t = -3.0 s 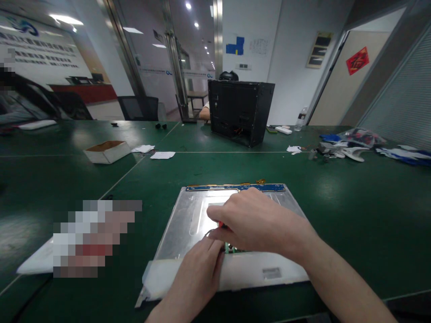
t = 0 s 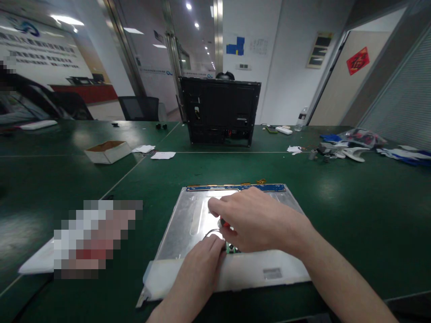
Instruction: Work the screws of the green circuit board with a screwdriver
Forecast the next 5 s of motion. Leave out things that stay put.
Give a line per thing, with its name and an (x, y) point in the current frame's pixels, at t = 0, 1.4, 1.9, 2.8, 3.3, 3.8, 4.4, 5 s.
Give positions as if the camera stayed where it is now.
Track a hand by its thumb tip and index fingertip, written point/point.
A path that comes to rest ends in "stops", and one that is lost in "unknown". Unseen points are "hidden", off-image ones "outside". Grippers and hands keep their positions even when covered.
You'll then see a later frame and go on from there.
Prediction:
right hand: (223, 230)/(219, 221) (221, 234)/(220, 224) (217, 237)/(219, 222) (220, 238)/(218, 224) (223, 236)/(222, 226) (225, 234)/(219, 224) (220, 233)/(222, 222) (219, 229)/(224, 222)

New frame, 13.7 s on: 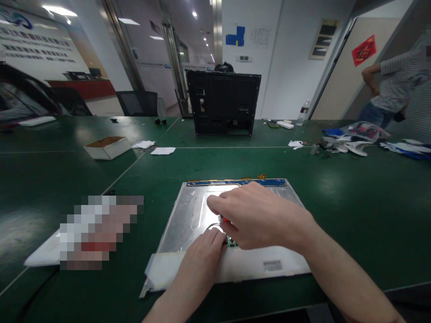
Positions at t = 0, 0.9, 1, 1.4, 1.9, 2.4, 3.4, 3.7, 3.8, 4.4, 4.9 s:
orange and black screwdriver: (225, 221) (234, 209) (238, 204) (249, 182) (269, 176) (269, 177) (275, 172) (275, 172) (275, 172) (273, 173) (283, 168)
left hand: (219, 245)/(226, 245) (222, 246)/(228, 246) (222, 248)/(228, 246) (219, 227)/(218, 221) (220, 200)/(217, 197) (223, 199)/(225, 203) (260, 205)/(264, 208) (261, 214)/(264, 217) (262, 214)/(267, 217) (265, 215)/(263, 214) (260, 214)/(263, 215)
right hand: (226, 224)/(223, 219) (232, 213)/(230, 205) (234, 210)/(233, 201) (258, 186)/(262, 179) (277, 177)/(279, 177) (274, 180)/(277, 180) (283, 174)/(284, 174) (283, 173)/(285, 174) (282, 174)/(284, 175) (281, 174)/(283, 175) (289, 160)/(288, 157)

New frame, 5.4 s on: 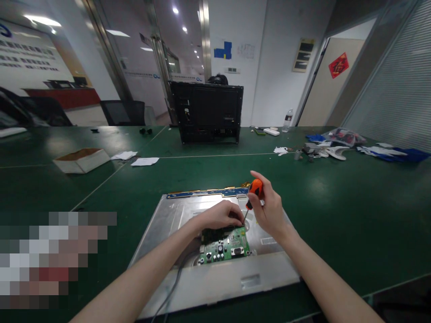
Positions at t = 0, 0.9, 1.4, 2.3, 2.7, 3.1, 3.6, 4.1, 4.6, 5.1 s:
right hand: (248, 194)/(248, 176) (244, 197)/(244, 180) (243, 202)/(242, 183) (243, 201)/(244, 182) (241, 200)/(243, 183) (244, 203)/(243, 183) (242, 203)/(242, 185) (242, 202)/(246, 185) (246, 204)/(244, 185) (241, 202)/(244, 187)

